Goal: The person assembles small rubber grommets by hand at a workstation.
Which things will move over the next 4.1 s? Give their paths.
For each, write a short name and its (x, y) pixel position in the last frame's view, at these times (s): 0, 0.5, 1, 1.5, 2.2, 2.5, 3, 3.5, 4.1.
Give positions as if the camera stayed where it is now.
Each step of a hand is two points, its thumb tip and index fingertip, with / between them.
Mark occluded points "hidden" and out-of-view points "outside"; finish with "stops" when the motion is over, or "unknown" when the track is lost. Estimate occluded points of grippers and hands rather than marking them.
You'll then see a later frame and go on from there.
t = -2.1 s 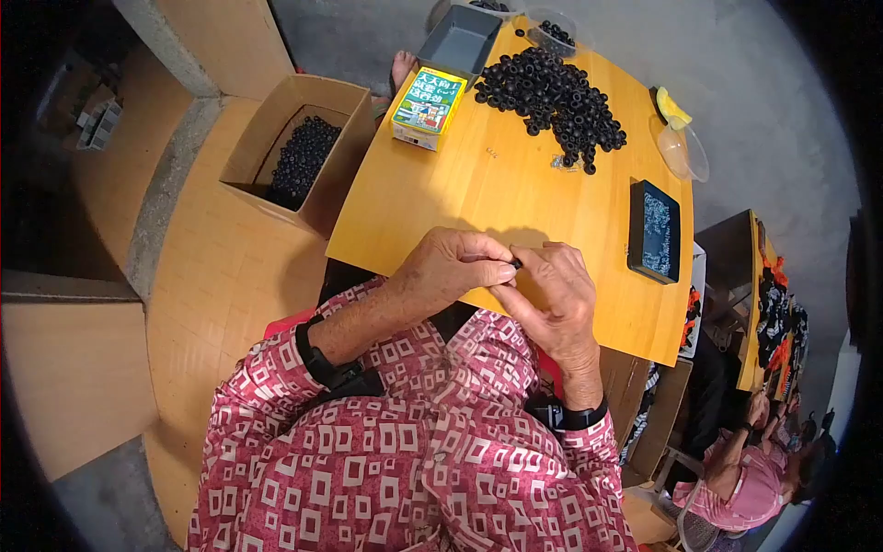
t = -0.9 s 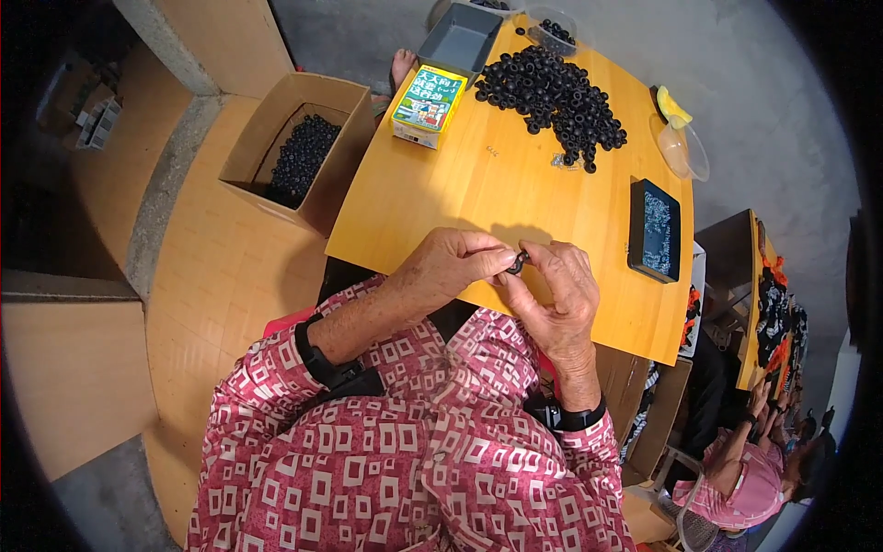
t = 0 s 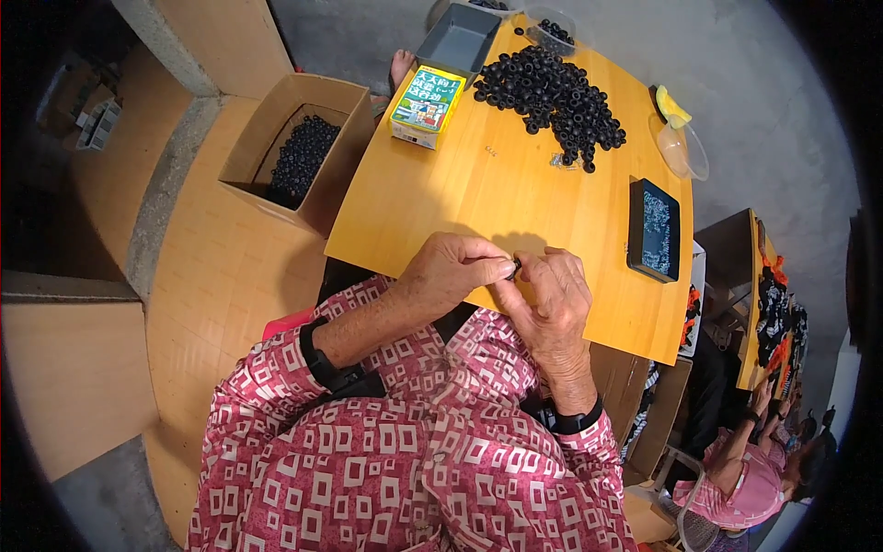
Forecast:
right hand: (503, 275)/(523, 260) (495, 278)/(516, 251) (507, 274)/(527, 255) (515, 282)/(526, 268) (504, 286)/(525, 282) (498, 283)/(521, 276) (507, 276)/(530, 255) (503, 277)/(524, 262) (495, 271)/(517, 248)

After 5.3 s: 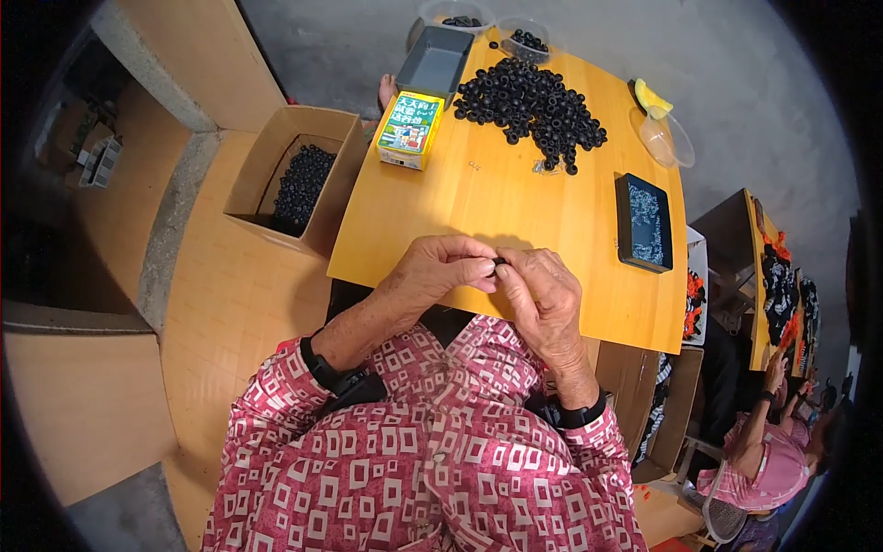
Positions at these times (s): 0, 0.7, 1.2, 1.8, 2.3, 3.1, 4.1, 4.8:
black rubber grommet ring: (497, 264) (505, 267) (493, 267) (493, 262) (495, 267) (494, 263) (487, 256) (518, 257)
small black plug insert: hidden hidden (501, 265) (513, 259) (508, 264) (511, 264) (520, 251) (525, 249)
left hand: (488, 264)/(497, 261) (496, 270)/(502, 262) (493, 276)/(497, 261) (490, 272)/(498, 256) (490, 274)/(498, 260) (487, 267)/(498, 253) (477, 252)/(489, 243) (509, 259)/(523, 246)
right hand: (501, 272)/(507, 254) (515, 272)/(516, 261) (507, 275)/(511, 262) (519, 268)/(524, 259) (513, 273)/(518, 267) (519, 272)/(524, 267) (525, 254)/(533, 252) (547, 245)/(516, 237)

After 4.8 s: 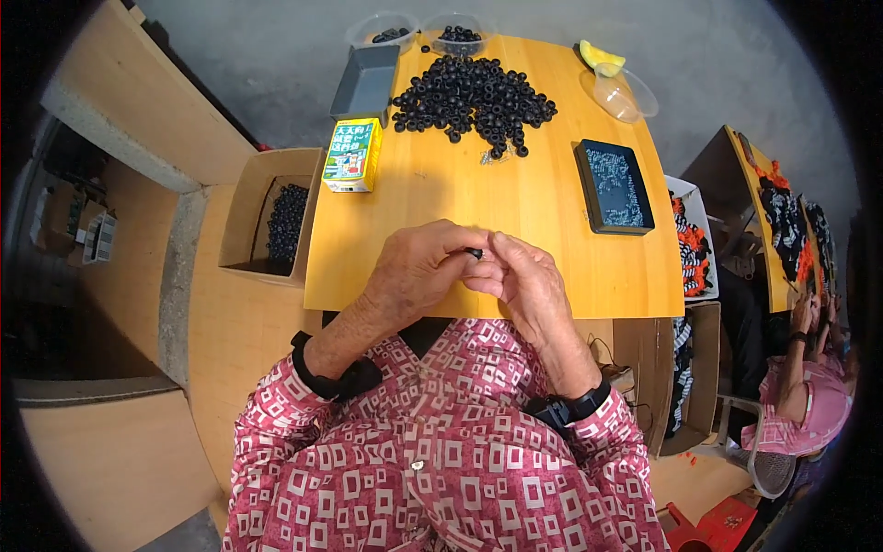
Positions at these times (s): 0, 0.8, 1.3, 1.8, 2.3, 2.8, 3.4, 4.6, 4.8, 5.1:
black rubber grommet ring: (475, 254) (461, 259) (463, 272) (462, 280) (461, 278) (462, 275) (459, 267) (447, 258) stops
left hand: (466, 258)/(478, 242) (450, 261)/(461, 245) (453, 259)/(465, 253) (459, 267)/(465, 268) (456, 266)/(466, 268) (454, 267)/(464, 266) (448, 262)/(459, 255) (441, 260)/(448, 248) (436, 255)/(445, 246) (441, 260)/(447, 250)
right hand: (501, 235)/(472, 234) (503, 252)/(494, 233) (478, 270)/(453, 221) (476, 273)/(469, 209) (471, 272)/(472, 211) (476, 272)/(476, 257) (478, 273)/(480, 260) (505, 235)/(505, 215) (495, 248)/(495, 230) (486, 258)/(486, 246)

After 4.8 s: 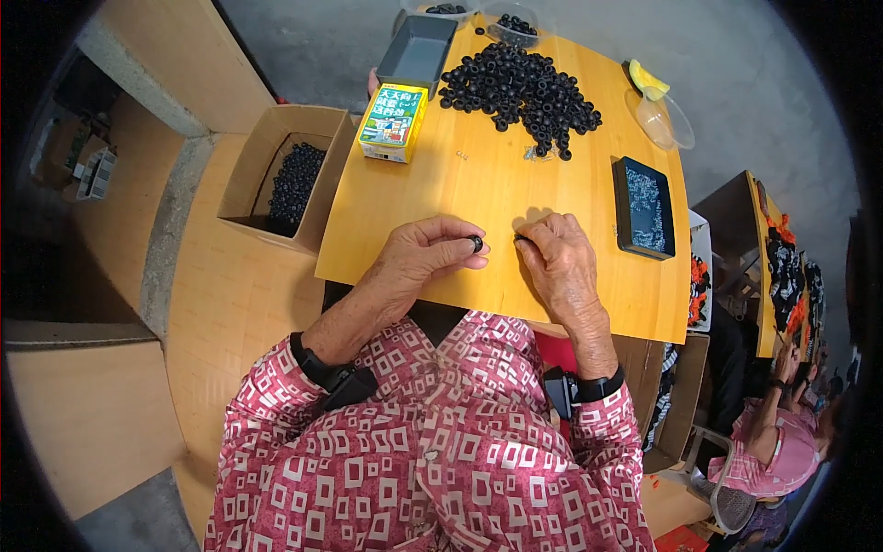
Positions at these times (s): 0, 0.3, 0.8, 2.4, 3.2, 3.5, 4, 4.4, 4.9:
black rubber grommet ring: (475, 244) (479, 247) (487, 251) (491, 257) (488, 257) (490, 254) (489, 249) (489, 252) (487, 259)
small black plug insert: (519, 239) (512, 243) (501, 260) (503, 256) (495, 255) (494, 252) (493, 246) (492, 242) (490, 249)
left hand: (469, 243)/(477, 235) (473, 249)/(480, 239) (479, 251)/(489, 242) (488, 266)/(497, 252) (484, 266)/(494, 257) (482, 258)/(491, 252) (479, 251)/(489, 252) (478, 245)/(489, 248) (480, 254)/(490, 256)
right hand: (524, 246)/(528, 228) (519, 256)/(522, 243) (507, 271)/(508, 256) (511, 265)/(515, 251) (500, 267)/(503, 247) (489, 269)/(498, 242) (485, 265)/(499, 234) (488, 264)/(500, 240) (485, 269)/(498, 245)

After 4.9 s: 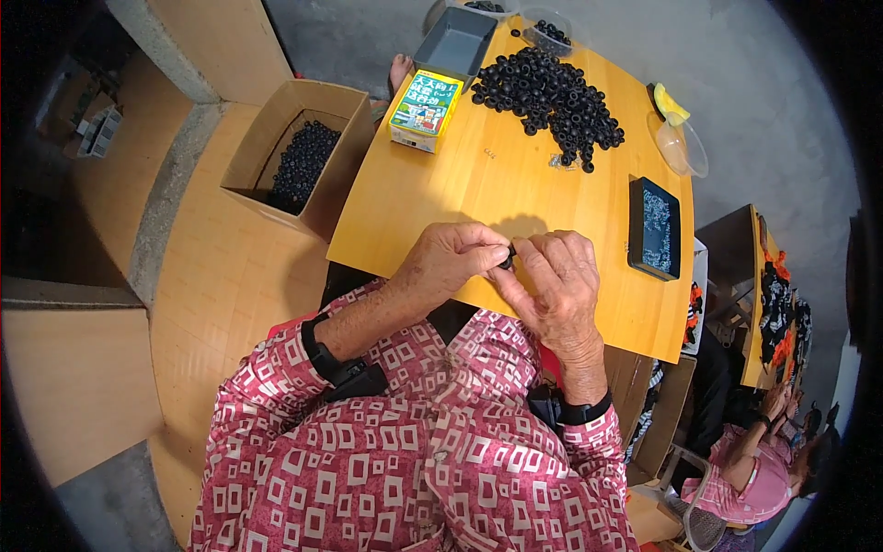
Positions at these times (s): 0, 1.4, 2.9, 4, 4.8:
left hand: (500, 253)/(507, 256) (500, 256)/(507, 256) (495, 263)/(499, 255) (501, 258)/(506, 224) (503, 271)/(510, 239)
right hand: (503, 269)/(521, 246) (513, 271)/(520, 256) (516, 272)/(521, 258) (501, 272)/(519, 245) (521, 275)/(527, 266)

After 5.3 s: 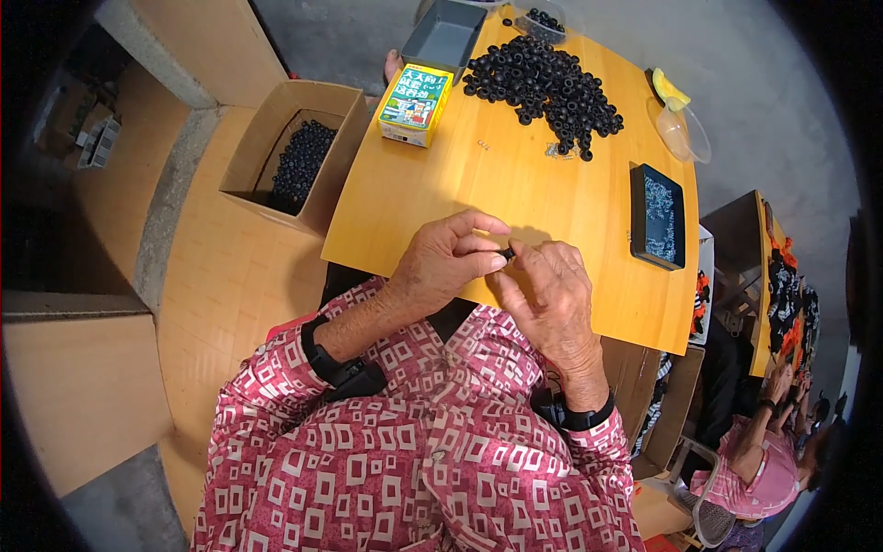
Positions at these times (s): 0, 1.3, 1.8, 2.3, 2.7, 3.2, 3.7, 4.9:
black rubber grommet ring: (505, 255) (508, 261) (507, 263) (476, 262) (494, 239) (498, 231) (501, 240) hidden
small black plug insert: hidden (516, 255) hidden hidden hidden hidden (507, 232) hidden
left hand: (495, 260)/(502, 235) (497, 255)/(498, 214) (499, 266)/(504, 223) (484, 202)/(507, 204) (472, 202)/(491, 204) (492, 238)/(500, 238) (491, 242)/(495, 240) (461, 192)/(491, 193)
right hand: (509, 272)/(521, 251) (505, 265)/(524, 258) (502, 269)/(519, 262) (471, 263)/(480, 246) (489, 245)/(502, 229) (487, 246)/(502, 218) (498, 249)/(518, 238) (453, 260)/(466, 239)

